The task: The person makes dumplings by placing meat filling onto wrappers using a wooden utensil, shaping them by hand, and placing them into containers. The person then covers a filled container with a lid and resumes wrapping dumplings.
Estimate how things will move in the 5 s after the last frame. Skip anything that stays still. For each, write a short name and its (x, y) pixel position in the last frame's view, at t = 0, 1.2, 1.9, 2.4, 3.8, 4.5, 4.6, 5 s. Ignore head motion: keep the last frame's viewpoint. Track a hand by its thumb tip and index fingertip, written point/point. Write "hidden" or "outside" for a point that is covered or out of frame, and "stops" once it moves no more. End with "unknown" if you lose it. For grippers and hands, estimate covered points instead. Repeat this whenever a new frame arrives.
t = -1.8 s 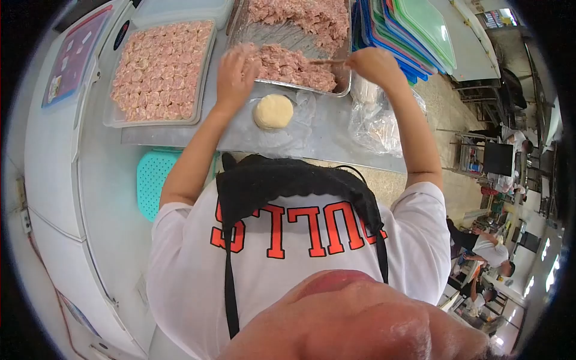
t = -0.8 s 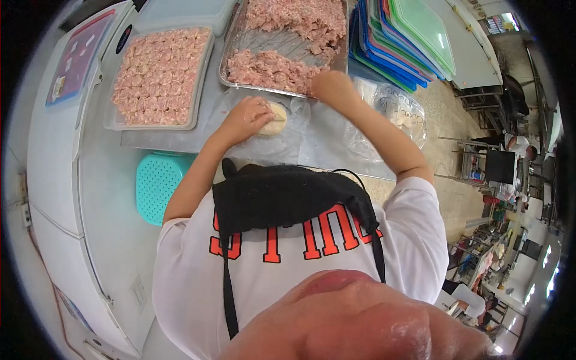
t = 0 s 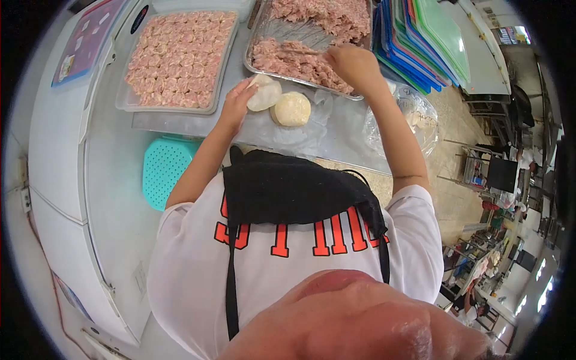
flat wooden spatula: (308, 52) (302, 36) (318, 60) (300, 68) (316, 57) (311, 67) (315, 68) (309, 55)
round dumpling wrapper: (265, 94) (290, 79) (238, 69) (247, 89) (287, 62) (272, 55) (269, 52) (279, 50)
left hand: (254, 82)/(258, 77) (283, 66)/(291, 60) (228, 65)/(231, 57) (235, 82)/(238, 75) (267, 44)/(283, 41) (254, 38)/(269, 38) (246, 34)/(265, 33) (261, 20)/(285, 28)
right hand: (329, 54)/(339, 55) (293, 63)/(311, 44) (331, 60)/(338, 60) (305, 66)/(312, 67) (325, 66)/(322, 64) (331, 77)/(333, 71) (337, 80)/(337, 75) (335, 75)/(329, 65)

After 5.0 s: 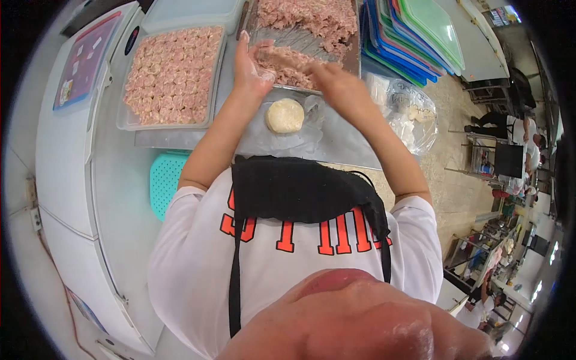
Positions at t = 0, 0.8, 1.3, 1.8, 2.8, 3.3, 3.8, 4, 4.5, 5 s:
flat wooden spatula: (292, 61) (338, 78) (326, 69) (332, 82) (336, 71) (273, 79) (279, 75) (272, 77) (285, 78) (305, 66)
round dumpling wrapper: (265, 59) (306, 79) (285, 70) (310, 76) (291, 75) (245, 75) (125, 112) (124, 110) (129, 105) (126, 101)
left hand: (242, 33)/(268, 38) (322, 96)/(315, 73) (306, 76)/(292, 68) (323, 82)/(322, 62) (309, 88)/(300, 71) (265, 86)/(258, 69) (133, 115)/(118, 102) (130, 119)/(118, 101) (130, 114)/(126, 98) (125, 100)/(115, 88)
right hand: (320, 78)/(314, 69) (366, 86)/(355, 78) (352, 81)/(346, 68) (356, 93)/(345, 81) (362, 80)/(358, 73) (309, 90)/(303, 78) (301, 94)/(302, 84) (293, 96)/(296, 88) (298, 98)/(301, 89) (328, 88)/(325, 74)

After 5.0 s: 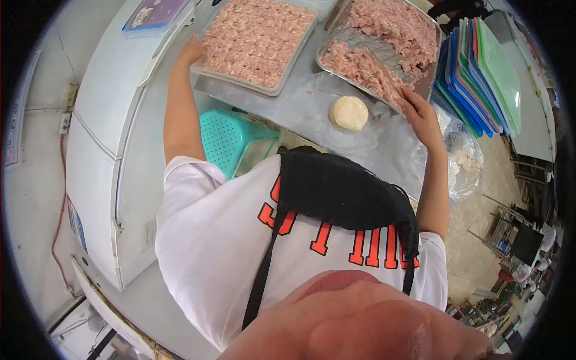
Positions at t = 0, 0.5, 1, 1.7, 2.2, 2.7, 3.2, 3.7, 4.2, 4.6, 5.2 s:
flat wooden spatula: (385, 72) (392, 82) (399, 78) (400, 104) (390, 55) (404, 89) (397, 87) (392, 71) (393, 77) (378, 62) (398, 75)
round dumpling wrapper: hidden hidden (360, 112) (342, 75) (378, 51) (347, 43) (344, 56) (355, 58) (354, 60) (352, 48) (378, 49)
left hand: (200, 44)/(194, 30) (279, 46)/(278, 31) (358, 116)/(357, 104) (343, 69)/(343, 62) (359, 20)/(385, 34) (341, 27)/(356, 31) (332, 38)/(351, 42) (341, 33)/(362, 41) (343, 36)/(359, 41) (345, 23)/(364, 37) (389, 77)/(399, 58)
right hand: (400, 99)/(400, 86) (408, 89)/(413, 91) (419, 84)/(424, 87) (404, 107)/(409, 109) (401, 79)/(406, 71) (421, 97)/(424, 102) (408, 94)/(404, 102) (411, 96)/(410, 85) (406, 92)/(406, 86) (399, 93)/(402, 82) (419, 98)/(414, 92)

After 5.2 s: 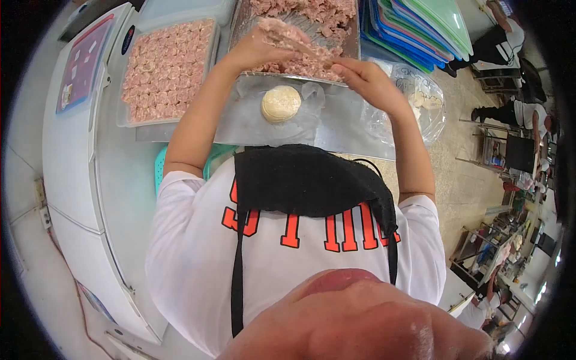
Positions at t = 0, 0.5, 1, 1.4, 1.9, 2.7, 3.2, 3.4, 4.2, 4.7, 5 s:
flat wooden spatula: (306, 51) (312, 51) (301, 56) (322, 54) (335, 56) (340, 57) (327, 55) (331, 58) (321, 64) (288, 67) (240, 62)
round dumpling wrapper: (275, 34) (276, 41) (281, 45) (280, 44) (294, 44) (298, 47) (310, 45) (304, 51) (293, 57) (239, 61) (190, 77)
left hand: (296, 59)/(303, 32) (291, 50)/(287, 36) (287, 62)/(291, 43) (292, 56)/(285, 40) (304, 61)/(301, 41) (311, 58)/(305, 35) (327, 61)/(324, 45) (316, 62)/(314, 48) (306, 66)/(303, 41) (250, 72)/(245, 51) (207, 93)/(201, 69)
right hand: (337, 66)/(331, 61) (333, 66)/(332, 57) (327, 70)/(323, 63) (346, 65)/(342, 58) (362, 66)/(355, 57) (366, 68)/(360, 58) (357, 69)/(347, 63) (360, 64)/(355, 54) (354, 74)/(347, 64) (309, 74)/(303, 69) (271, 70)/(270, 56)

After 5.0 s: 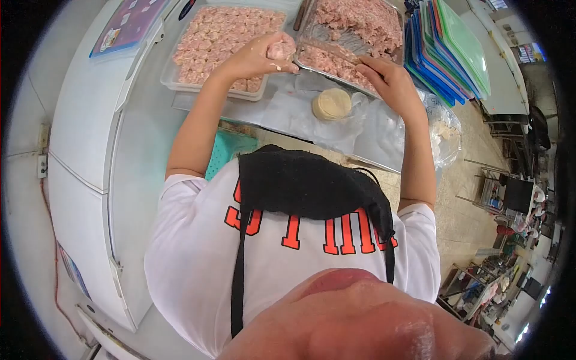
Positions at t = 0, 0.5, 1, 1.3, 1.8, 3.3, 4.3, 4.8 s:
flat wooden spatula: (335, 51) (314, 67) (336, 75) (347, 74) (366, 78) (386, 84) (425, 96) (425, 96)
round dumpling wrapper: (281, 49) (184, 59) (178, 62) (178, 64) (175, 63) hidden hidden hidden
stack of round dumpling wrappers: (332, 104) (332, 104) (332, 104) (332, 104) (332, 104) (334, 102) (356, 74) (336, 82)
left hand: (296, 67)/(290, 46) (191, 68)/(190, 47) (176, 64)/(170, 46) (177, 65)/(176, 49) (173, 66)/(171, 53) (345, 106)/(343, 91) (336, 29)/(373, 46) (324, 46)/(363, 61)
right hand: (362, 66)/(359, 56) (331, 87)/(330, 81) (341, 91)/(334, 87) (349, 92)/(343, 86) (368, 91)/(365, 84) (401, 87)/(401, 88) (360, 72)/(359, 54) (351, 74)/(347, 63)

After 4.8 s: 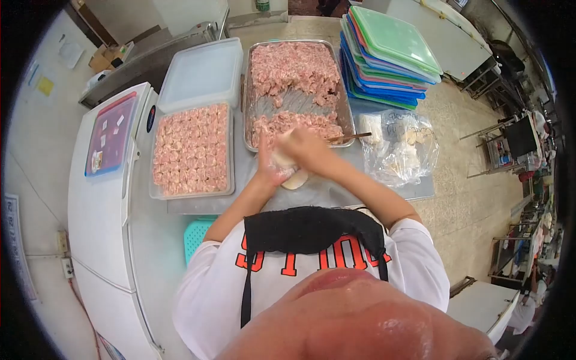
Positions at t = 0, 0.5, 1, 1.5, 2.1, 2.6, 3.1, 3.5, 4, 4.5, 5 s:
flat wooden spatula: (349, 137) (349, 137) (349, 137) (349, 137) (349, 137) (349, 137) (349, 137) (349, 137) (349, 137) (332, 140) (334, 136)
stack of round dumpling wrappers: (285, 155) (301, 175) (301, 172) (257, 161) (290, 127) (294, 159) (292, 177) (294, 170) (297, 175) (301, 171) (301, 171)
round dumpling wrapper: hidden (323, 155) (330, 167) hidden hidden hidden hidden hidden (318, 183) (318, 183) (322, 157)
left hand: (260, 129)/(299, 125) (314, 180)/(311, 163) (308, 173)/(304, 156) (255, 159)/(247, 151) (258, 125)/(278, 114) (254, 124)/(300, 118) (259, 135)/(304, 132) (258, 136)/(301, 132) (264, 157)/(274, 156) (297, 167)/(292, 152) (320, 166)/(319, 164)
right hand: (288, 148)/(280, 140) (311, 129)/(308, 122) (318, 152)/(314, 148) (296, 164)/(289, 159) (292, 124)/(297, 118) (292, 156)/(287, 145) (292, 167)/(277, 160) (292, 154)/(284, 137) (302, 166)/(298, 157) (339, 137)/(340, 135) (349, 136)/(352, 136)

